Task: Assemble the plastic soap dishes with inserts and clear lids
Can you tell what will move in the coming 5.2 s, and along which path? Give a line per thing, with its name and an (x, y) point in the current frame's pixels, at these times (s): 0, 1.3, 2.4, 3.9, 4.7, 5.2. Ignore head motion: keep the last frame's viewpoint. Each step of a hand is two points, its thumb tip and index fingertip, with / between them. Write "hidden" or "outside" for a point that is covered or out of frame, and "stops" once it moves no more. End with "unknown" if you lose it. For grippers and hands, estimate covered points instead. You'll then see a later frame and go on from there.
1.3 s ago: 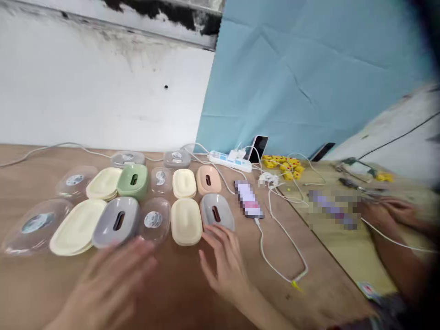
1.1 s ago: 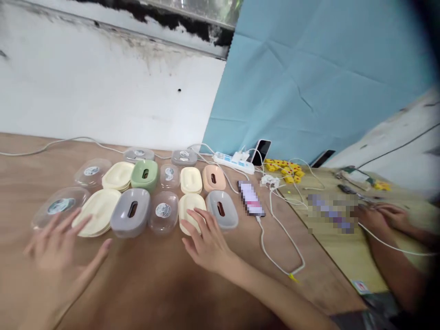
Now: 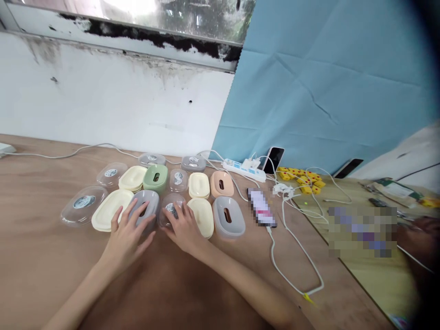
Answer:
small gray soap dish: (229, 216) (227, 214) (230, 220) (196, 264) (196, 266) (202, 273)
small cream insert: (201, 216) (201, 216) (201, 217) (167, 254) (174, 261) (202, 273)
left hand: (151, 229)/(154, 217) (164, 241)/(172, 228) (195, 233)/(196, 233) (168, 263)/(161, 239) unknown
right hand: (164, 227)/(164, 208) (221, 223)/(240, 203) (220, 235)/(241, 215) (183, 310)/(195, 244) (181, 293)/(197, 248) (206, 314)/(213, 249)

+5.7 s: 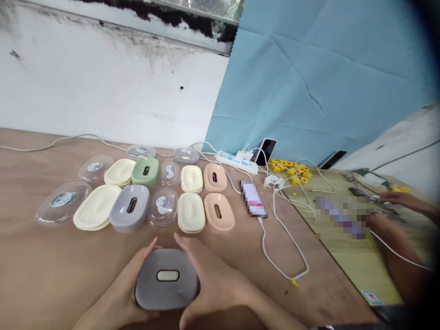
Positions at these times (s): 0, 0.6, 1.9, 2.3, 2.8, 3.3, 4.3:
small gray soap dish: (167, 279) (151, 270) (260, 272) stops
small cream insert: (167, 275) (166, 265) (233, 254) stops
peach soap dish: (219, 212) (219, 212) (218, 208) (220, 207) (226, 207) (211, 222) (181, 257)
small cream insert: (191, 212) (191, 212) (191, 212) (191, 212) (196, 221) (180, 263) (163, 273)
left hand: (153, 306)/(154, 239) (153, 294)/(152, 241) (170, 276)/(182, 254) (171, 268)/(182, 251) (188, 236)/(188, 239) (189, 293)/(190, 285) (154, 243)/(155, 224)
right hand: (180, 308)/(175, 230) (154, 218)/(167, 190) (213, 219)/(226, 193) (215, 216)/(232, 193) (219, 221)/(243, 197) (204, 242)/(229, 210) (183, 289)/(194, 237)

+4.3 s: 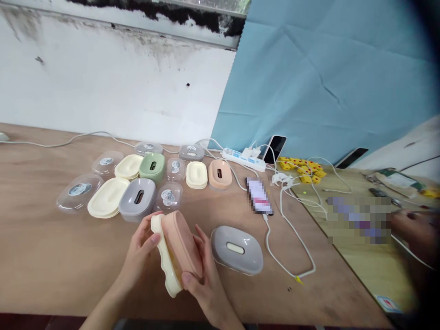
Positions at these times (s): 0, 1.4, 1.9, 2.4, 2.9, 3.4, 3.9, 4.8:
small gray soap dish: (236, 249) (236, 249) (236, 249) (236, 249) (229, 238) (224, 221) (231, 223) (231, 223)
small cream insert: (235, 247) (235, 247) (235, 247) (235, 247) (235, 238) (229, 222) stops
peach soap dish: (183, 246) (167, 263) (171, 264) (173, 249) (183, 243) (188, 235) (186, 236) (187, 252)
small cream insert: (165, 257) (170, 259) (173, 261) (173, 247) (183, 240) (188, 234) (189, 235) hidden
small clear lid with sticker: (168, 197) (168, 197) (168, 197) (168, 197) (168, 197) (168, 197) (173, 192) (185, 243)
left hand: (158, 230)/(160, 214) (161, 251)/(159, 222) (161, 249)/(162, 234) (163, 234)/(162, 232) (167, 231)/(165, 232) (171, 217)/(165, 212) (186, 203)/(171, 179) (175, 266)/(198, 224)
right hand: (182, 273)/(196, 228) (172, 304)/(185, 236) (188, 259)/(188, 238) (181, 249)/(184, 223) (238, 255)/(225, 213) (214, 232)/(218, 196) (191, 256)/(191, 212) (194, 278)/(192, 219)

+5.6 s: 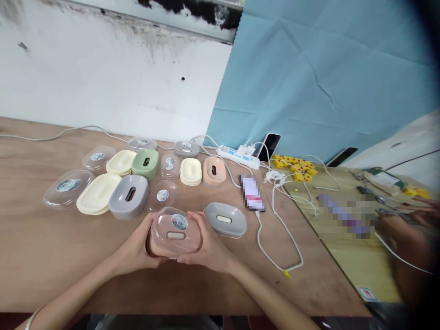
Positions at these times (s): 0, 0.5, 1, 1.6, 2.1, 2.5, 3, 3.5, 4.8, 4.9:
small gray soap dish: (225, 220) (225, 220) (225, 220) (225, 220) (225, 220) (225, 220) (225, 218) (238, 214) (173, 270) (172, 269)
small cream insert: (223, 219) (223, 219) (223, 219) (223, 219) (223, 219) (223, 219) (225, 218) (237, 213) (172, 261) (172, 261)
peach soap dish: (175, 237) (150, 246) (150, 264) (169, 251) (175, 233) (170, 217) stops
small clear lid with sticker: (176, 228) (160, 238) (162, 252) (177, 244) (176, 228) (170, 215) stops
small clear lid with sticker: (162, 196) (162, 196) (162, 196) (162, 196) (162, 196) (166, 194) (168, 193) (169, 190) (165, 255) (165, 255)
left hand: (165, 254)/(166, 215) (146, 254)/(143, 221) (141, 264)/(149, 225) (159, 261)/(161, 222) (146, 226)/(153, 212) (163, 200)/(164, 194) (175, 201)/(164, 187) (177, 197)/(170, 181) (160, 284)/(175, 232) (160, 283)/(176, 232)
right hand: (179, 264)/(188, 212) (172, 261)/(170, 222) (160, 296)/(168, 234) (176, 293)/(178, 226) (184, 259)/(174, 214) (213, 239)/(220, 196) (229, 236)/(239, 203) (250, 235)/(257, 203) (197, 302)/(195, 224) (192, 300)/(194, 223)

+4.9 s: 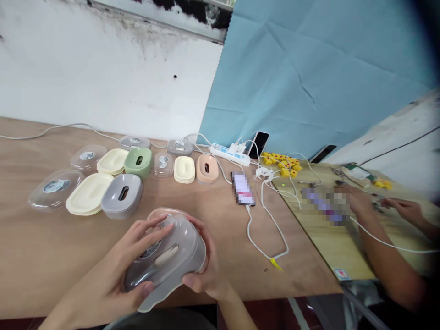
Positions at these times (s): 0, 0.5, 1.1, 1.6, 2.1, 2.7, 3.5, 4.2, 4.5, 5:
small gray soap dish: (167, 263) (167, 261) (166, 260) (207, 251) (214, 220) (203, 200) (206, 192) stops
small cream insert: (166, 256) (167, 255) (165, 257) hidden hidden hidden hidden (208, 192) stops
peach soap dish: (164, 214) (164, 214) (164, 214) (164, 214) (174, 217) (178, 197) (182, 192) (171, 188) stops
small clear lid with sticker: (164, 212) (164, 212) (164, 212) (164, 212) (174, 213) (177, 194) (181, 189) (172, 184) stops
small clear lid with sticker: (159, 251) (161, 250) (162, 253) (207, 247) (214, 216) (203, 197) (206, 189) stops
large gray soap dish: (122, 195) (122, 195) (122, 195) (122, 195) (122, 195) (122, 195) (122, 195) (122, 194) (124, 204) (152, 228)
large gray soap dish: hidden hidden hidden hidden hidden hidden hidden (124, 208) (126, 218) (152, 245)
left hand: (155, 277)/(170, 228) (155, 279)/(174, 229) (151, 288)/(178, 232) (174, 274)/(188, 206) (160, 232)/(177, 202) (176, 210)/(184, 183) (184, 201)/(188, 179) (121, 212)/(121, 201) (126, 223)/(130, 216) (134, 243)/(135, 221)
right hand: (186, 289)/(187, 219) (182, 288)/(187, 220) (179, 295)/(189, 218) (217, 280)/(220, 233) (217, 237)/(225, 212) (205, 213)/(201, 196) (207, 203)/(203, 187) (175, 219)/(167, 210) (162, 231)/(157, 215) (154, 265)/(152, 232)

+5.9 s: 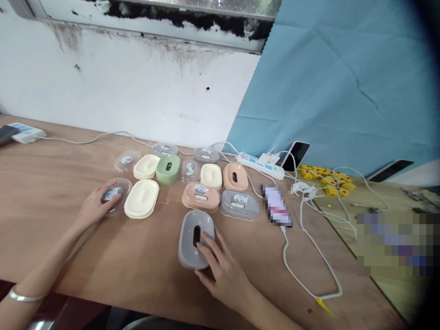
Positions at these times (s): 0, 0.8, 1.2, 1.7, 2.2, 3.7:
large gray soap dish: (197, 238) (203, 235) (212, 235) (218, 231) (215, 239) (202, 308)
large gray soap dish: (195, 257) (201, 252) (210, 251) (209, 237) (208, 248) (220, 245)
stack of large cream inserts: (142, 199) (158, 228) (175, 229) stops
large clear lid with sticker: (113, 195) (126, 220) (142, 224) stops
left hand: (119, 192)/(116, 182) (150, 250)/(160, 229) (170, 250)/(179, 231) (184, 255)/(190, 240) (202, 262)/(199, 237) (170, 281)/(178, 253)
right hand: (202, 267)/(197, 245) (210, 263)/(199, 245) (205, 261)/(212, 248) (214, 248)/(221, 226) (207, 260)/(210, 237) outside/(215, 303)

